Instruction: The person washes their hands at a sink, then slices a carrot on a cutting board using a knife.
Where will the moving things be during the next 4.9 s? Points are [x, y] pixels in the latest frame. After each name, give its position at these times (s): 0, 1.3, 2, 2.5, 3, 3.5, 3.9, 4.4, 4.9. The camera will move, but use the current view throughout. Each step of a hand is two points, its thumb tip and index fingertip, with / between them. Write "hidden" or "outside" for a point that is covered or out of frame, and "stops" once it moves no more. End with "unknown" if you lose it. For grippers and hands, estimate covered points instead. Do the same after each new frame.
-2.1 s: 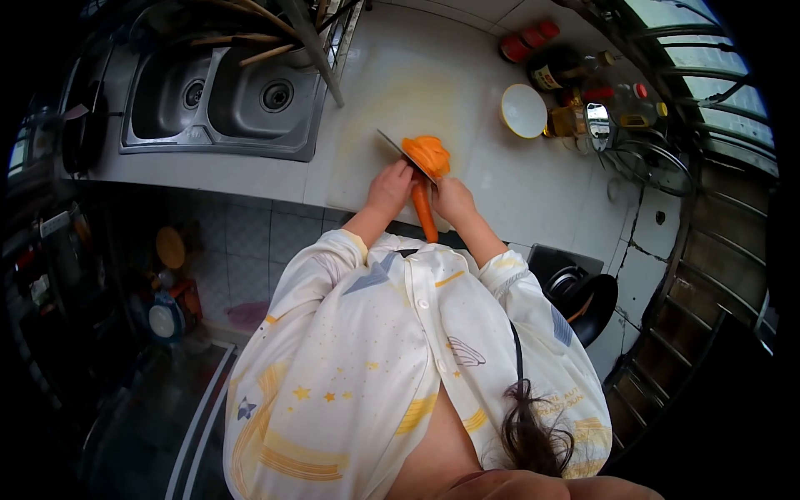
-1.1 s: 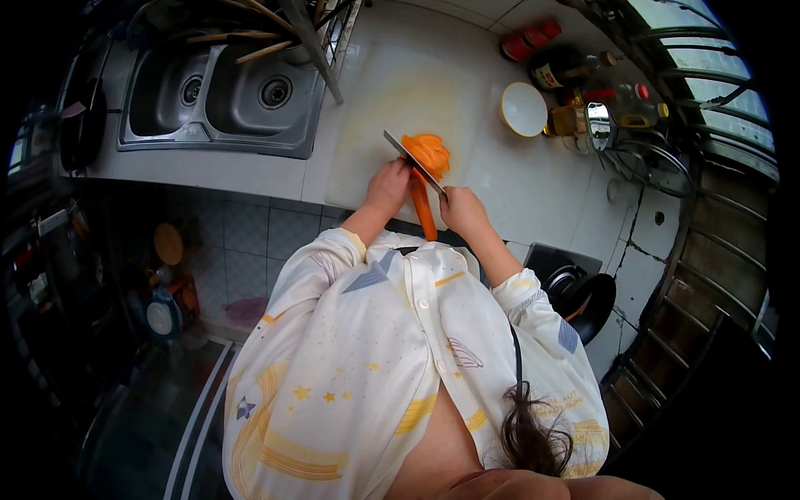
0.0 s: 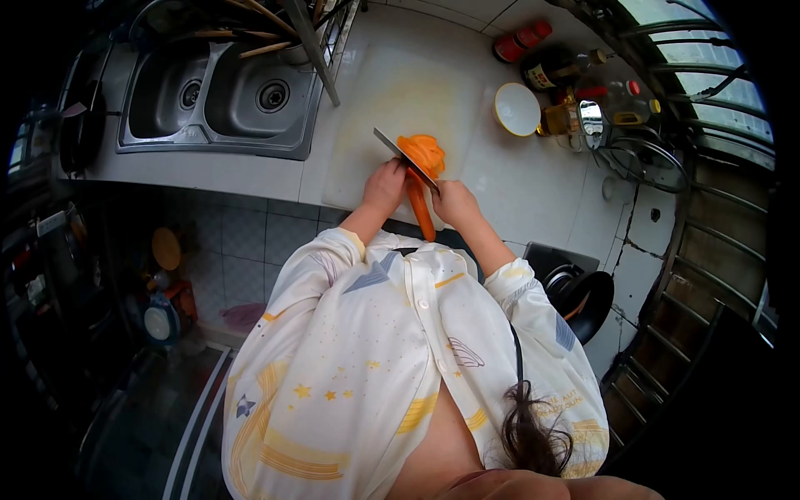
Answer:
steel cleaver knife: [406, 160] [400, 157] [403, 159] [397, 155] [403, 150] [413, 147] [418, 147] [412, 156] [413, 160]
long orange carrot: [419, 203] [420, 205] [420, 204] [421, 204] [418, 192] [414, 190] [374, 163] [375, 162] [379, 153]
left hand: [407, 179]/[405, 168] [407, 183]/[403, 172] [405, 182]/[404, 168] [414, 188]/[401, 172] [411, 181]/[391, 170] [418, 183]/[396, 166] [387, 172]/[400, 159] [392, 176]/[400, 167] [403, 175]/[408, 167]
right hand: [435, 192]/[436, 192] [427, 184]/[430, 184] [434, 192]/[435, 195] [423, 183]/[426, 182] [430, 178]/[437, 170] [438, 178]/[442, 175] [437, 180]/[439, 163] [433, 188]/[431, 174] [439, 190]/[436, 185]

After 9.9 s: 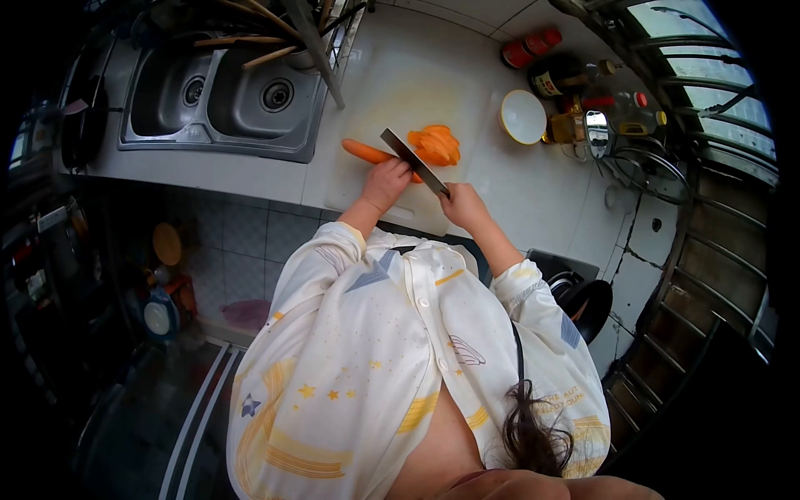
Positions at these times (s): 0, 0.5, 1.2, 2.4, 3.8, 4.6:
right hand: [441, 195]/[444, 197] [432, 188]/[433, 187] [441, 194]/[443, 195] [440, 193]/[440, 194] [434, 188]/[435, 189] [439, 191]/[440, 181]

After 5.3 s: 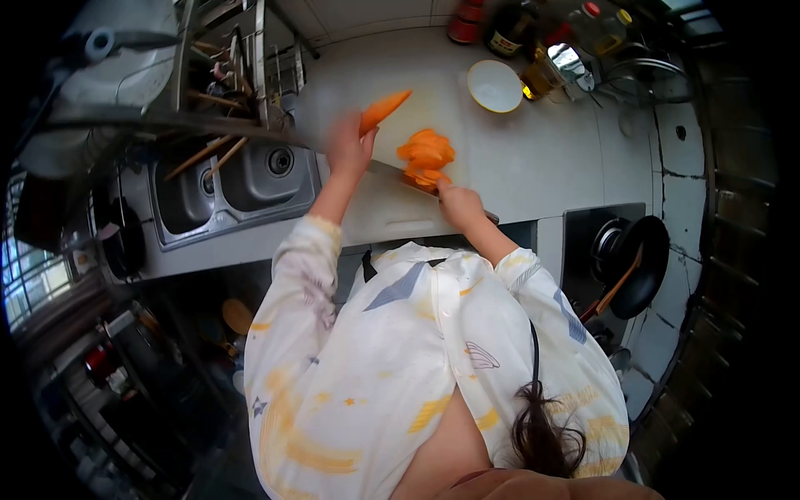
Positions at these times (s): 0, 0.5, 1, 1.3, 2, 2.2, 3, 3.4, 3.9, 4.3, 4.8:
steel cleaver knife: [415, 181] [417, 190] [429, 206] [426, 212] [486, 220] [498, 204] [499, 200] [488, 197] [488, 192] [485, 192] [481, 192]
long orange carrot: [372, 116] [365, 100] [365, 109] stops
pile of carrot slices: [426, 154] [426, 154] [426, 154] [426, 154] [430, 153] [430, 154] [416, 170] [409, 176] stops
left hand: [375, 131]/[364, 115] [371, 102]/[386, 90] [421, 199]/[421, 183] [416, 193]/[420, 180] [421, 174]/[421, 158] [439, 177]/[433, 147] [425, 189]/[427, 173] [421, 205]/[428, 173] [423, 178]/[428, 158] [409, 190]/[419, 173] [421, 196]/[421, 164]
right hand: [444, 199]/[442, 186] [447, 204]/[444, 196] [454, 208]/[445, 195] [457, 215]/[447, 203] [505, 246]/[505, 228] [510, 240]/[514, 228] [509, 233]/[514, 228] [500, 230]/[503, 224] [498, 226]/[501, 220] [495, 225]/[498, 219] [491, 223]/[494, 217]

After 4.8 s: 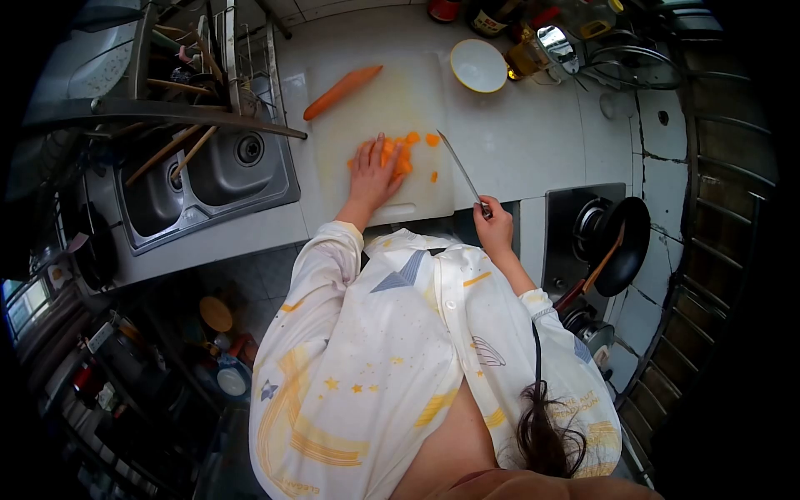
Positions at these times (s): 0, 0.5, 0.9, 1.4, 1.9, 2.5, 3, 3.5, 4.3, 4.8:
steel cleaver knife: [465, 174] [464, 171] [467, 167] [472, 170] [476, 171] [466, 165] [454, 160] [464, 164] [450, 159] [459, 162]
left hand: [402, 180]/[401, 147] [401, 176]/[400, 143] [416, 147]/[409, 130] [412, 140]/[410, 138] [434, 138]/[436, 136] [373, 170]/[366, 165] [388, 185]/[383, 173] [432, 182]/[434, 179] [378, 180]/[377, 176] [424, 190]/[424, 186]
right hand: [476, 206]/[479, 200] [476, 205]/[479, 199] [479, 201]/[483, 196] [482, 203]/[485, 198] [485, 205]/[489, 200] [478, 199]/[481, 193] [469, 194]/[473, 188] [476, 198]/[480, 192] [464, 193]/[467, 186] [471, 196]/[475, 190]

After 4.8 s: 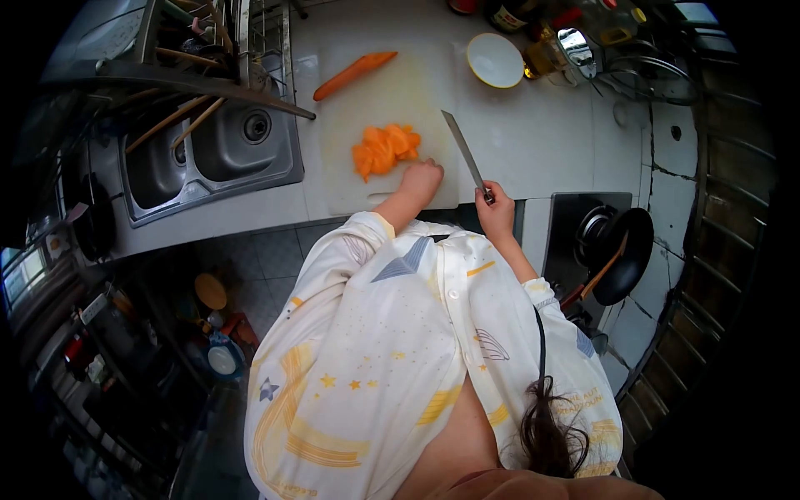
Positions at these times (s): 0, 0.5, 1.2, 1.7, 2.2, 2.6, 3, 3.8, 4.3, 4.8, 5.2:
steel cleaver knife: [468, 155] [446, 150] [436, 149] [435, 148] [435, 148] [434, 148] [434, 148] [434, 147] [438, 144] [436, 145] [426, 141]
left hand: [430, 180]/[431, 176] [369, 171]/[361, 158] [394, 170]/[393, 128] [381, 164]/[375, 143] [366, 140]/[363, 137] [348, 158]/[346, 161] [361, 173]/[358, 168] [356, 168]/[351, 168] [406, 150]/[403, 136] [413, 148]/[405, 122] [401, 156]/[400, 145]
right hand: [477, 190]/[482, 185] [461, 183]/[465, 178] [447, 182]/[451, 179] [446, 182]/[450, 178] unknown

